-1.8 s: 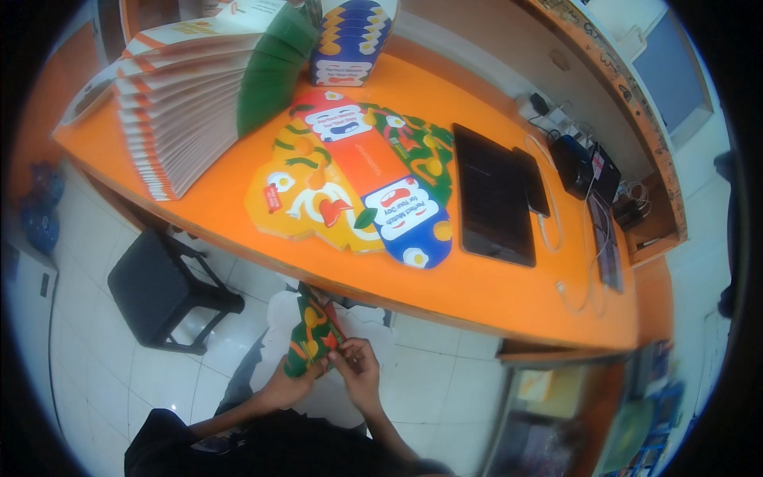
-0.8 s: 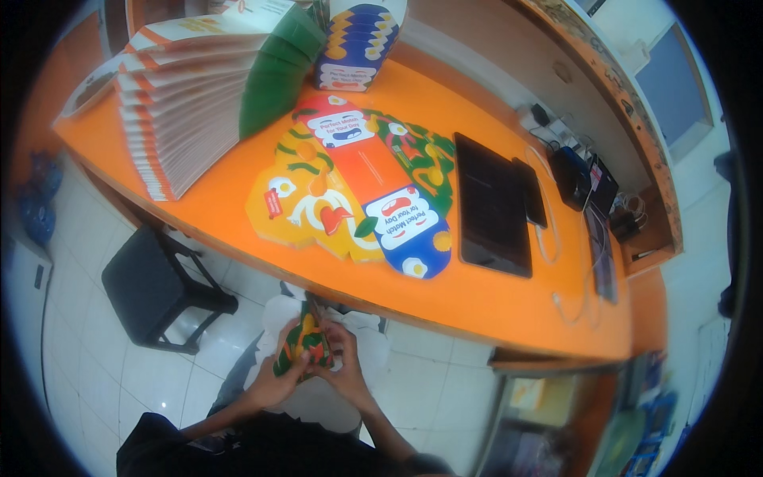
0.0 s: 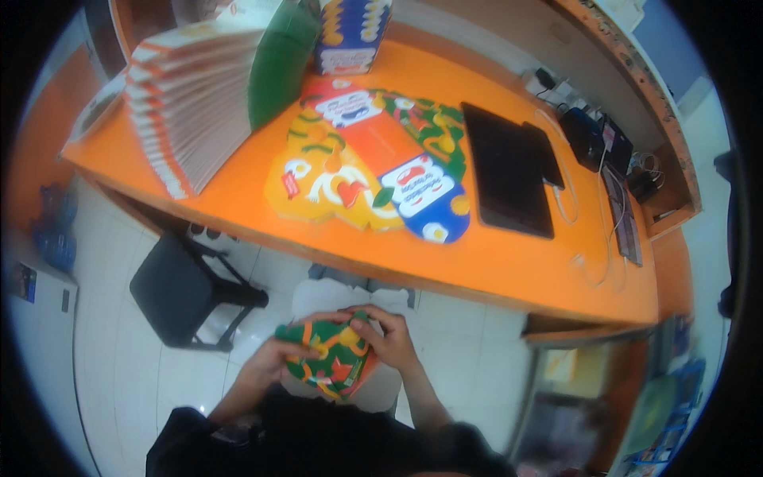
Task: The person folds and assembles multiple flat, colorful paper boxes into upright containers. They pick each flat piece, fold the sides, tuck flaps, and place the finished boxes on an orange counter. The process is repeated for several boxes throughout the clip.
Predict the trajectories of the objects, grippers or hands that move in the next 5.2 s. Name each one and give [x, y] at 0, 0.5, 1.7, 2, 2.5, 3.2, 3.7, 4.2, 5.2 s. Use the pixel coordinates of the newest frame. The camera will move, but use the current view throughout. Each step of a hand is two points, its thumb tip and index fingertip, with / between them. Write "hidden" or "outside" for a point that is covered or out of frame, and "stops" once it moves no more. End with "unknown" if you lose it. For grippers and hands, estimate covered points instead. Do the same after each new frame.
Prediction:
colorful printed paper food box: [330, 355] [331, 349] [334, 347] [340, 343] [345, 332] [336, 341] [336, 344] [332, 347] [316, 354]
left hand: [316, 360]/[342, 320] [295, 329]/[345, 315] [339, 327]/[336, 305] [341, 323]/[331, 311] [347, 306]/[333, 289] [336, 328]/[338, 322] [332, 328]/[337, 327] [329, 329]/[333, 326] [312, 328]/[321, 330]
right hand: [351, 324]/[346, 312] [348, 319]/[355, 286] [350, 321]/[349, 306] [357, 321]/[357, 314] [365, 320]/[370, 318] [363, 323]/[357, 312] [357, 325]/[347, 314] [353, 328]/[342, 323] [343, 333]/[337, 333]

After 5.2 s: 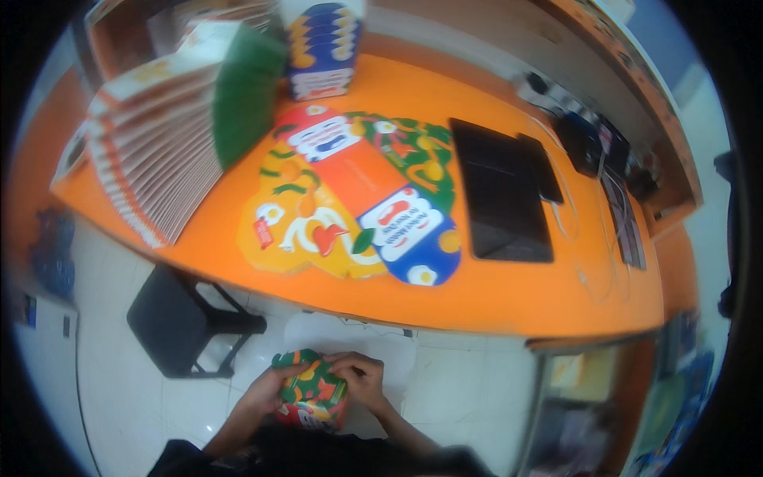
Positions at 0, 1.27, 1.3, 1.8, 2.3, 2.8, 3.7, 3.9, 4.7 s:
colorful printed paper food box: [311, 389] [306, 383] [306, 383] [311, 383] [316, 388] [313, 392] [349, 386] [360, 395] [270, 267]
left hand: [305, 364]/[315, 363] [299, 372]/[308, 363] [300, 372]/[308, 362] [313, 372]/[314, 356] [323, 381]/[316, 368] [319, 385]/[312, 371] [232, 367]/[241, 345] [243, 421]/[255, 330] [297, 334]/[290, 306]
right hand: [338, 366]/[332, 367] [322, 356]/[318, 346] [323, 355]/[318, 345] [331, 360]/[326, 345] [338, 362]/[323, 349] [331, 372]/[326, 357] [374, 422]/[394, 334] [393, 442]/[430, 344] [364, 384]/[414, 311]

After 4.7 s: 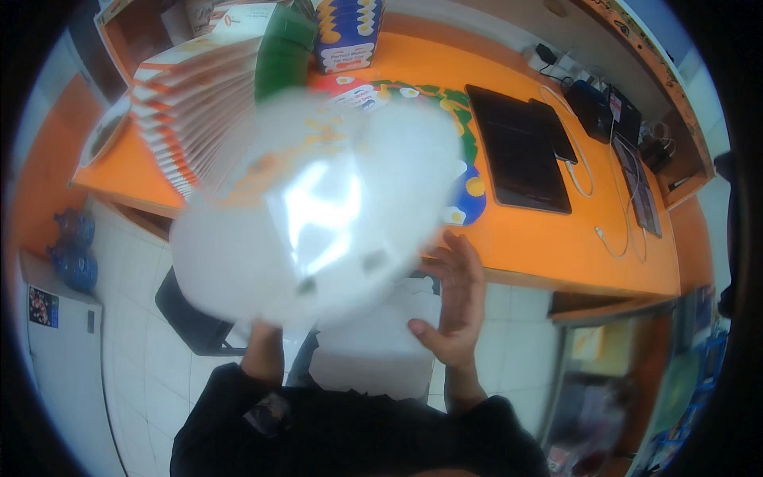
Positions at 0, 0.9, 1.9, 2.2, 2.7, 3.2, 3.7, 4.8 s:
colorful printed paper food box: [316, 209] hidden hidden hidden [366, 74] stops
left hand: [336, 281]/[328, 256] [350, 339]/[336, 321] [344, 328]/[330, 312] [345, 328]/[329, 311] [341, 334]/[332, 316] [548, 453]/[569, 438] [553, 463]/[563, 458] [337, 310]/[325, 285]
right hand: [402, 324]/[447, 249] [383, 301]/[391, 280] [379, 316]/[379, 294] [377, 319]/[376, 296] [381, 291]/[386, 277] [361, 292]/[367, 280] [365, 289]/[374, 278] [348, 312]/[350, 280]

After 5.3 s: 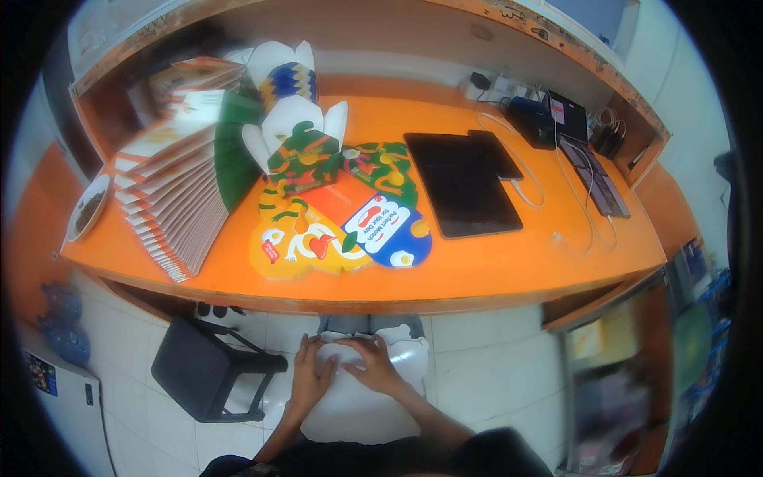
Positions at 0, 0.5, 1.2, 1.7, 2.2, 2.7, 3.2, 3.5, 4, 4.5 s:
colorful printed paper food box: [360, 394] [363, 386] [358, 365] [380, 373] [364, 383] [336, 376] [357, 366] [348, 367] [354, 371] [361, 377]
left hand: [333, 359]/[327, 344] [327, 349]/[321, 338] [329, 336]/[319, 319] [390, 361]/[382, 338] [349, 359]/[373, 338] [269, 377]/[327, 348] [347, 353]/[343, 331] [348, 347]/[347, 336] [351, 348]/[356, 344] [361, 348]/[367, 346]
right hand: [344, 366]/[341, 340] [382, 348]/[379, 340] [398, 332]/[400, 323] [431, 347]/[414, 316] [373, 346]/[383, 316] [344, 338]/[350, 325] [374, 318]/[375, 314] [377, 332]/[374, 318] [377, 338]/[365, 327] [387, 342]/[376, 345]

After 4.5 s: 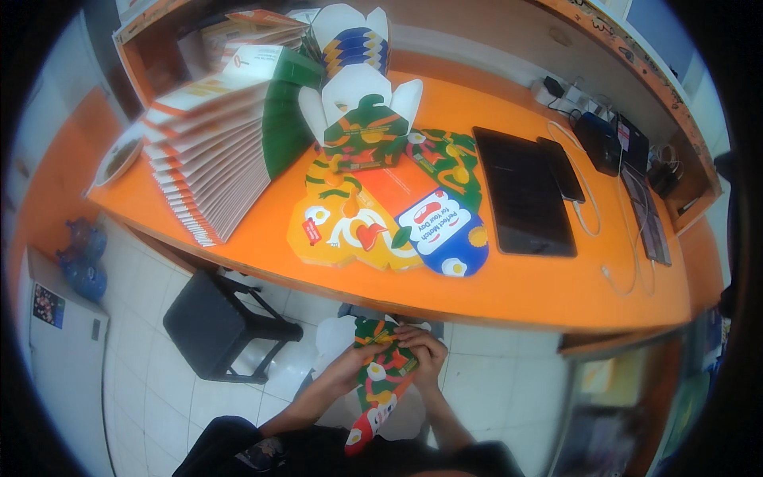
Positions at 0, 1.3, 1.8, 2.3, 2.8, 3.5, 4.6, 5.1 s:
colorful printed paper food box: [379, 376] [375, 370] [366, 365] [359, 346] [363, 365] [351, 395] [356, 357] [359, 375]
left hand: [385, 344]/[391, 342] [386, 343]/[386, 331] [377, 319]/[373, 310] [392, 378]/[391, 347] [364, 361]/[375, 346] [361, 364]/[363, 350] [348, 355]/[334, 323] [343, 362]/[363, 351]
right hand: [412, 342]/[401, 343] [396, 337]/[397, 314] [353, 370]/[378, 328] [385, 354]/[407, 323] [380, 352]/[403, 315] [369, 364]/[370, 350] [395, 341]/[401, 334] [388, 353]/[393, 350]

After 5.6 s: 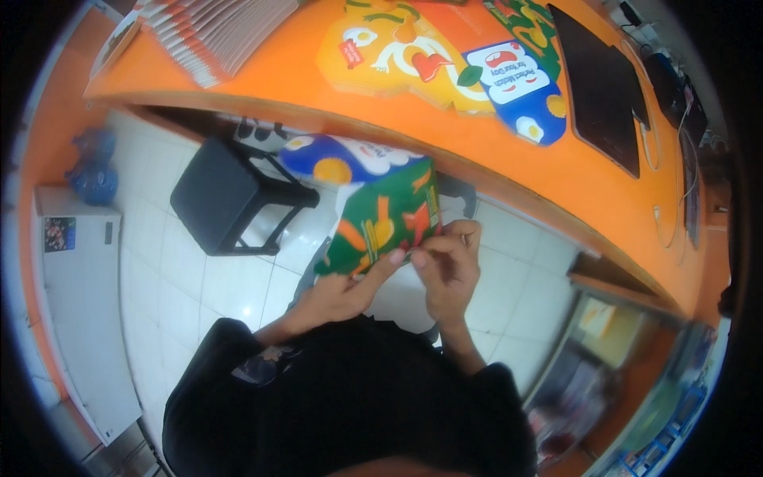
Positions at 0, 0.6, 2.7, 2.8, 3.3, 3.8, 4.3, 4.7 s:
colorful printed paper food box: [376, 203] [360, 205] [399, 222] [384, 270] [428, 221] [398, 226] [392, 232] [398, 220]
left hand: [396, 256]/[401, 236] [400, 263]/[404, 237] [401, 255]/[428, 231] [405, 245]/[418, 218] [409, 249]/[392, 204] [411, 238]/[412, 221] [393, 217]/[398, 210] [396, 197]/[406, 192]
right hand: [404, 256]/[420, 249] [397, 252]/[432, 225] [412, 240]/[426, 204] [414, 240]/[415, 213] [467, 212]/[467, 204] [433, 218]/[431, 206] [427, 226]/[420, 228] [442, 197]/[448, 185]

